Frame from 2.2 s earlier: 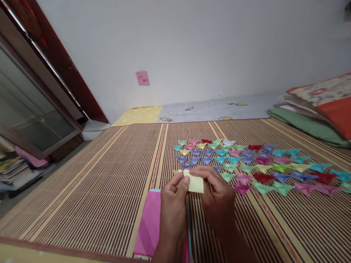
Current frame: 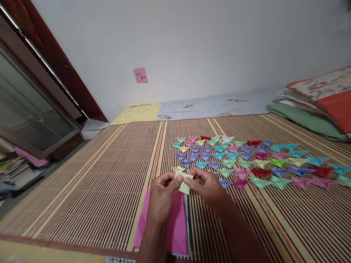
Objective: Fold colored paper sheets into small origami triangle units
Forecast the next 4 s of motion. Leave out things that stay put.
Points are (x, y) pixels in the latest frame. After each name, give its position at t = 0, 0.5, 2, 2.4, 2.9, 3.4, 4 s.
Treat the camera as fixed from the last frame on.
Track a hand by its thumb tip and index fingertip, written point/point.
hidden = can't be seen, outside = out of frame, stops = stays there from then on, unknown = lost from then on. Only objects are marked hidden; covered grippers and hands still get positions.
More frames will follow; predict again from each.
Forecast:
pale yellow folded paper: (184, 183) (182, 180) (176, 171) (178, 171) (183, 172) stops
left hand: (184, 176)/(183, 184) (179, 171)/(177, 179) (173, 168)/(170, 168) (175, 167)/(173, 166) (180, 168)/(177, 172) (181, 169)/(180, 174) (176, 169)/(180, 176)
right hand: (183, 179)/(186, 183) (182, 184)/(186, 190) (184, 175)/(184, 180) (186, 174)/(189, 178) (191, 172)/(195, 175) (187, 172)/(190, 178) (189, 171)/(190, 181)

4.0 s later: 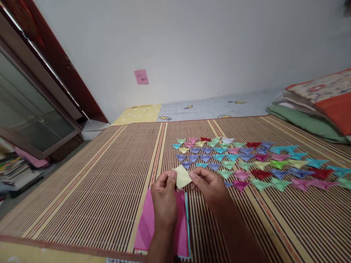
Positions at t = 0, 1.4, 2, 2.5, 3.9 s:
pale yellow folded paper: (182, 176) (183, 180) (184, 187) (187, 175) (185, 180)
left hand: (177, 170)/(180, 177) (179, 171)/(182, 175) (184, 174)/(179, 184) (184, 173)/(182, 178) (184, 183)/(185, 171)
right hand: (190, 172)/(190, 182) (187, 175)/(192, 189) (185, 179)/(190, 187) (191, 169)/(195, 179) (193, 179)/(191, 179)

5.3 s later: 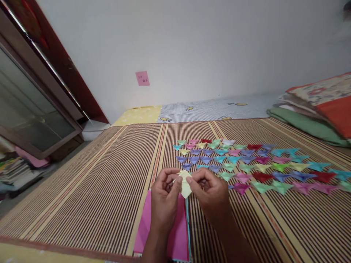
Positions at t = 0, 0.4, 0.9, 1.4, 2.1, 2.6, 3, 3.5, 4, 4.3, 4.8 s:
pale yellow folded paper: (185, 185) (184, 185) (189, 188) (184, 186) (184, 187) (191, 190) (189, 172) (190, 179) (185, 186) (186, 187) (188, 182)
left hand: (183, 176)/(180, 173) (182, 176)/(178, 171) (191, 182)/(187, 182) (185, 176)/(182, 188) (185, 177)/(181, 189) (187, 179)/(186, 191) (183, 175)/(183, 176) (191, 180)/(194, 177) (184, 188)/(189, 177) (188, 193)/(192, 179) (183, 182)/(191, 176)
right hand: (189, 177)/(193, 185) (187, 177)/(191, 183) (190, 175)/(190, 183) (191, 179)/(192, 190) (187, 180)/(188, 191) (190, 176)/(193, 183) (196, 173)/(198, 174) (188, 181)/(192, 176) (193, 184)/(190, 182) (191, 189)/(185, 182) (187, 181)/(184, 187)

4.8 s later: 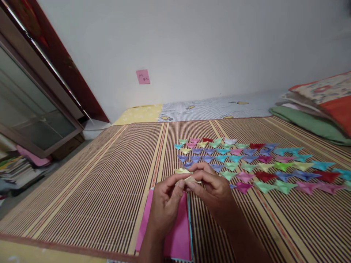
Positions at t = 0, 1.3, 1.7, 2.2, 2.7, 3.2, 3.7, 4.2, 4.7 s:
left hand: (185, 181)/(193, 175) (184, 176)/(187, 172) (183, 177)/(187, 174) (186, 178)/(188, 179) (189, 178)/(186, 174) (187, 177)/(188, 187) (183, 175)/(184, 186) (187, 178)/(187, 187) (184, 177)/(185, 195)
right hand: (189, 180)/(186, 187) (192, 175)/(190, 182) (192, 176)/(191, 179) (194, 174)/(196, 182) (191, 175)/(190, 180) (194, 174)/(193, 187) (192, 180)/(196, 192) (188, 182)/(191, 195) (190, 180)/(191, 187)

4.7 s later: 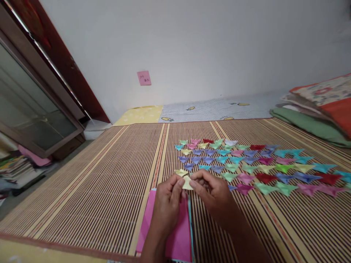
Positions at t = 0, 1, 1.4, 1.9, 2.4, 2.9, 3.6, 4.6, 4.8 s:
pale yellow folded paper: (187, 183) (190, 186) (195, 185) (190, 187) (194, 190) (192, 189) (192, 180) (188, 181) (184, 177)
left hand: (185, 178)/(186, 196) (196, 186)/(191, 196) (188, 180)/(197, 200) (193, 185)/(190, 197) (189, 181)/(192, 200) (193, 184)/(191, 194) (200, 189)/(194, 199) (195, 182)/(193, 173) (186, 180)/(187, 168)
right hand: (191, 181)/(192, 188) (192, 176)/(193, 184) (194, 176)/(196, 184) (192, 177)/(193, 185) (192, 177)/(196, 188) (190, 177)/(193, 188) (195, 171)/(196, 180) (191, 172)/(193, 173) (191, 177)/(189, 177)

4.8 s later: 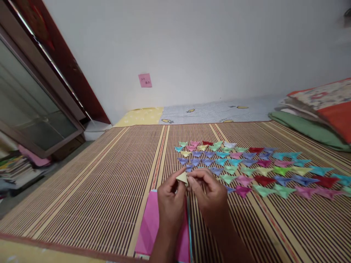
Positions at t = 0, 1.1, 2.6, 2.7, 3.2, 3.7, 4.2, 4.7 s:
pale yellow folded paper: (183, 178) (187, 180) (187, 176) (188, 176) (186, 174) (189, 174) (191, 177) (193, 181)
left hand: (185, 181)/(187, 169) (186, 180)/(187, 178) (185, 176)/(187, 174) (186, 177)/(187, 173) (184, 177)/(186, 174) (187, 178)/(191, 177) (187, 177)/(189, 178) (194, 184)/(197, 187)
right hand: (190, 178)/(188, 178) (194, 178)/(190, 179) (191, 177)/(188, 178) (192, 176)/(189, 178) (192, 175)/(191, 174) (193, 177)/(194, 177) (200, 170)/(197, 174) (195, 178)/(197, 183)

